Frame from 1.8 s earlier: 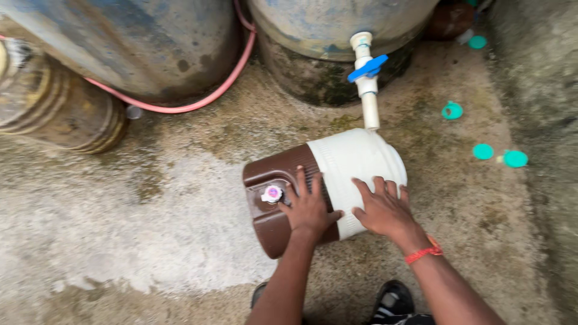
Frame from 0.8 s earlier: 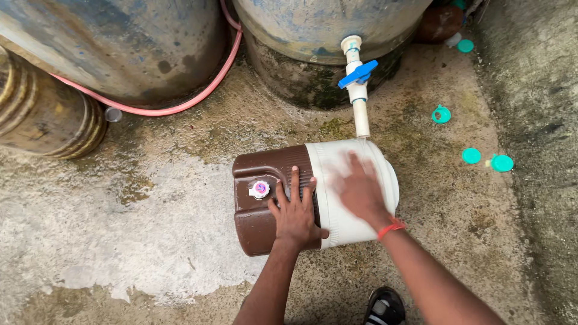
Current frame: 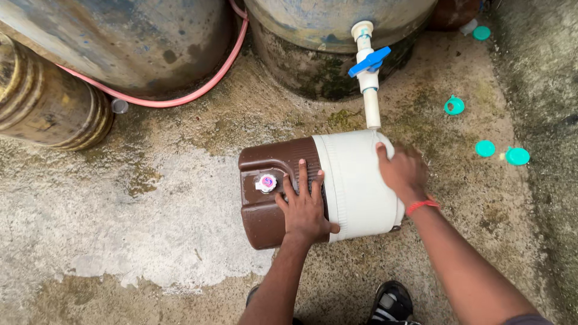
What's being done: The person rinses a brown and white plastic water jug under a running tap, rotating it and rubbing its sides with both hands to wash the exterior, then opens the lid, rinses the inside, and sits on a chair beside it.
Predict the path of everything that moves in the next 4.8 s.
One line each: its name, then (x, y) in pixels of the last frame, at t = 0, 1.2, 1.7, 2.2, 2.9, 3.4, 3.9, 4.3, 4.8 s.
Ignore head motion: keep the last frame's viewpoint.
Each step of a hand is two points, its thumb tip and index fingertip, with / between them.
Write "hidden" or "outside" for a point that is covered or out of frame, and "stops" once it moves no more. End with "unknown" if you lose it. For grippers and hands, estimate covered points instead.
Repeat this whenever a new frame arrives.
brown and white plastic water jug: (322, 189) (319, 189) (319, 187) (320, 187) (320, 185) (320, 185) (318, 185) (316, 183) (310, 173)
left hand: (337, 233)/(318, 174) (341, 229)/(311, 170) (339, 224)/(309, 167) (340, 228)/(314, 168) (337, 225)/(314, 164) (340, 225)/(315, 165) (337, 222)/(311, 164) (335, 216)/(312, 156) (237, 160)/(206, 171)
right hand: (380, 147)/(395, 147) (365, 140)/(375, 127) (336, 211)/(337, 181) (335, 146)/(341, 129) (341, 138)/(347, 131) (371, 155)/(377, 134) (320, 183)/(323, 156) (359, 188)/(367, 157) (389, 159)/(405, 150)

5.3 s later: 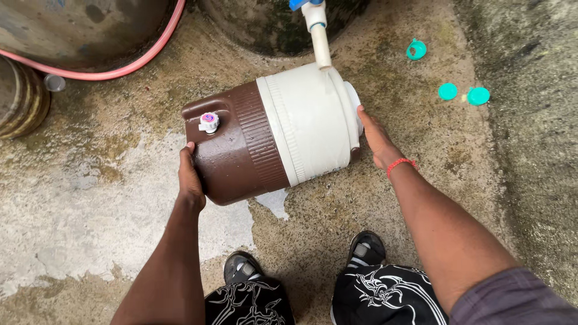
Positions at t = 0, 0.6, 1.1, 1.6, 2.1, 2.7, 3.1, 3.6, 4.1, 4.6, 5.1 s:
brown and white plastic water jug: (272, 134) (291, 150) (287, 143) (288, 155) (286, 143) (285, 145) stops
left hand: (188, 142)/(206, 141) (221, 131)/(214, 137) (273, 113)/(251, 94) (298, 150)/(281, 125) (287, 122)/(272, 103) (285, 130)/(275, 108) (283, 136)/(275, 112) (284, 138)/(275, 114) (286, 139)/(277, 116) (286, 146)/(274, 121) (287, 145)/(275, 120)
right hand: (358, 105)/(359, 110) (364, 102)/(371, 99) (354, 94)/(375, 85) (319, 105)/(321, 102) (292, 113)/(289, 94) (306, 125)/(300, 101) (285, 111)/(298, 90) (344, 94)/(361, 86) (297, 129)/(299, 99) (318, 83)/(330, 94) (327, 121)/(327, 97)

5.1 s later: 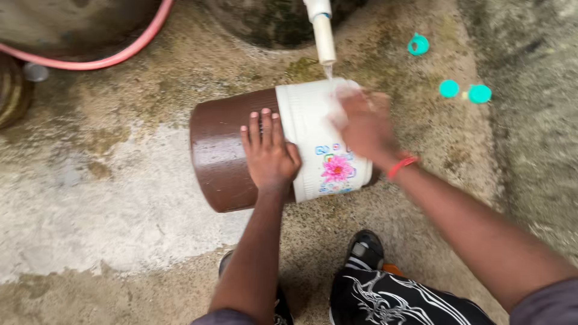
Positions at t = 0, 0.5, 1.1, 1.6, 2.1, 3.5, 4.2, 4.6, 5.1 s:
brown and white plastic water jug: (284, 145) (286, 145) (285, 145) (284, 145) (287, 148) (284, 137) (285, 122) stops
left hand: (285, 142)/(273, 116) (284, 140)/(272, 114) (285, 142)/(273, 117) (286, 141)/(270, 116) (288, 148)/(277, 122) (286, 116)/(272, 95) (347, 151)/(351, 123) (329, 90)/(312, 71) (324, 175)/(349, 150)
right hand: (328, 118)/(328, 92) (278, 102)/(287, 84) (312, 95)/(327, 76) (308, 93)/(310, 75) (282, 127)/(278, 102) (321, 104)/(325, 77) (342, 68)/(347, 64) (346, 62)/(348, 71) (344, 70)/(351, 61)

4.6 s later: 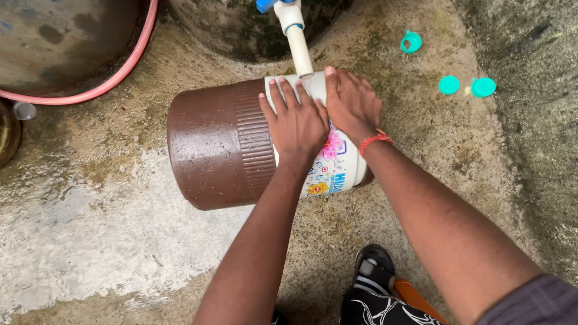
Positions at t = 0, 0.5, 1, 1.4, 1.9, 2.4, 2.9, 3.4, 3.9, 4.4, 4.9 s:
brown and white plastic water jug: (269, 141) (273, 141) (272, 159) (270, 153) (270, 151) (277, 160) (268, 157) (274, 160) (275, 160) (276, 162) (275, 168)
left hand: (316, 102)/(296, 84) (319, 193)/(343, 164) (228, 165)/(150, 163) (198, 172)/(203, 178) (173, 155)/(184, 166) (198, 141)/(184, 154) (284, 140)/(264, 113) (288, 156)/(273, 126) (287, 165)/(270, 131) (288, 169)/(274, 139) (189, 158)/(182, 176)
right hand: (330, 72)/(334, 80) (329, 80)/(337, 68) (346, 135)/(348, 140) (350, 102)/(352, 109) (369, 106)/(353, 112) (352, 120)/(352, 112) (306, 118)/(315, 91) (307, 108)/(321, 88) (296, 109)/(305, 91) (333, 103)/(349, 111) (356, 116)/(347, 132)

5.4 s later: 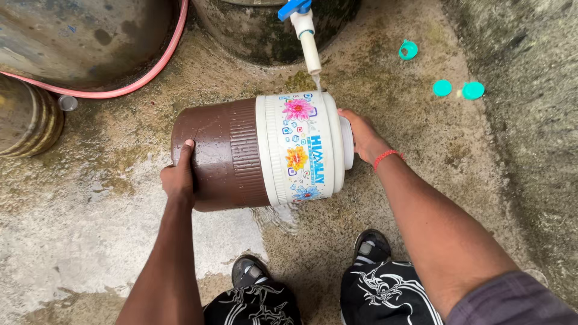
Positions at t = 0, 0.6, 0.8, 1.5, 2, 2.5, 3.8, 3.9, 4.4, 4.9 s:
brown and white plastic water jug: (262, 152) (266, 155) (265, 156) (264, 151) (257, 133) (258, 134) (263, 135) (262, 136) (265, 139) (270, 144)
left hand: (191, 144)/(183, 166) (274, 120)/(253, 97) (275, 131)/(253, 112) (270, 115)/(251, 102) (262, 82)/(249, 87) (263, 83)/(250, 86) (252, 95)/(243, 96) (253, 96)/(243, 95) (256, 99)/(245, 98) (261, 108)/(245, 101)
right hand: (338, 108)/(330, 116) (329, 116)/(338, 98) (313, 111)/(326, 99) (326, 173)/(341, 134) (315, 187)/(331, 155) (325, 215)/(332, 185) (323, 155)/(316, 133) (321, 142)/(317, 115) (290, 168)/(284, 139) (283, 106)/(293, 89)

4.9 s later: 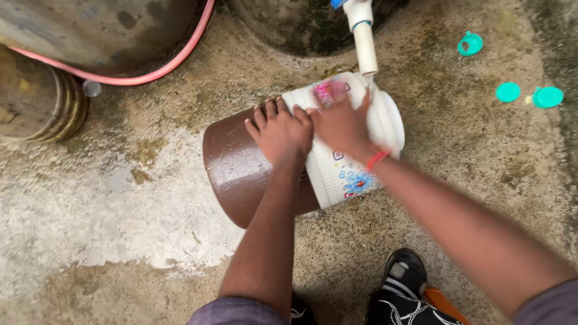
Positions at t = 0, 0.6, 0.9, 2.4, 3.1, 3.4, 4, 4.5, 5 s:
brown and white plastic water jug: (302, 149) (300, 153) (298, 164) (299, 138) (316, 152) (307, 148) (308, 146) (307, 128) (305, 125)
left hand: (295, 109)/(277, 99) (304, 112)/(285, 97) (305, 137)/(286, 118) (226, 148)/(220, 146) (250, 138)/(234, 143) (247, 129)/(223, 139) (246, 127)/(212, 142) (238, 93)/(200, 116) (237, 85)/(198, 108)
right hand: (320, 107)/(333, 88) (359, 180)/(364, 129) (369, 164)/(373, 136) (389, 117)/(411, 119) (406, 119)/(412, 109) (377, 112)/(406, 93) (373, 86)/(383, 74) (337, 129)/(340, 96) (322, 146)/(324, 111)

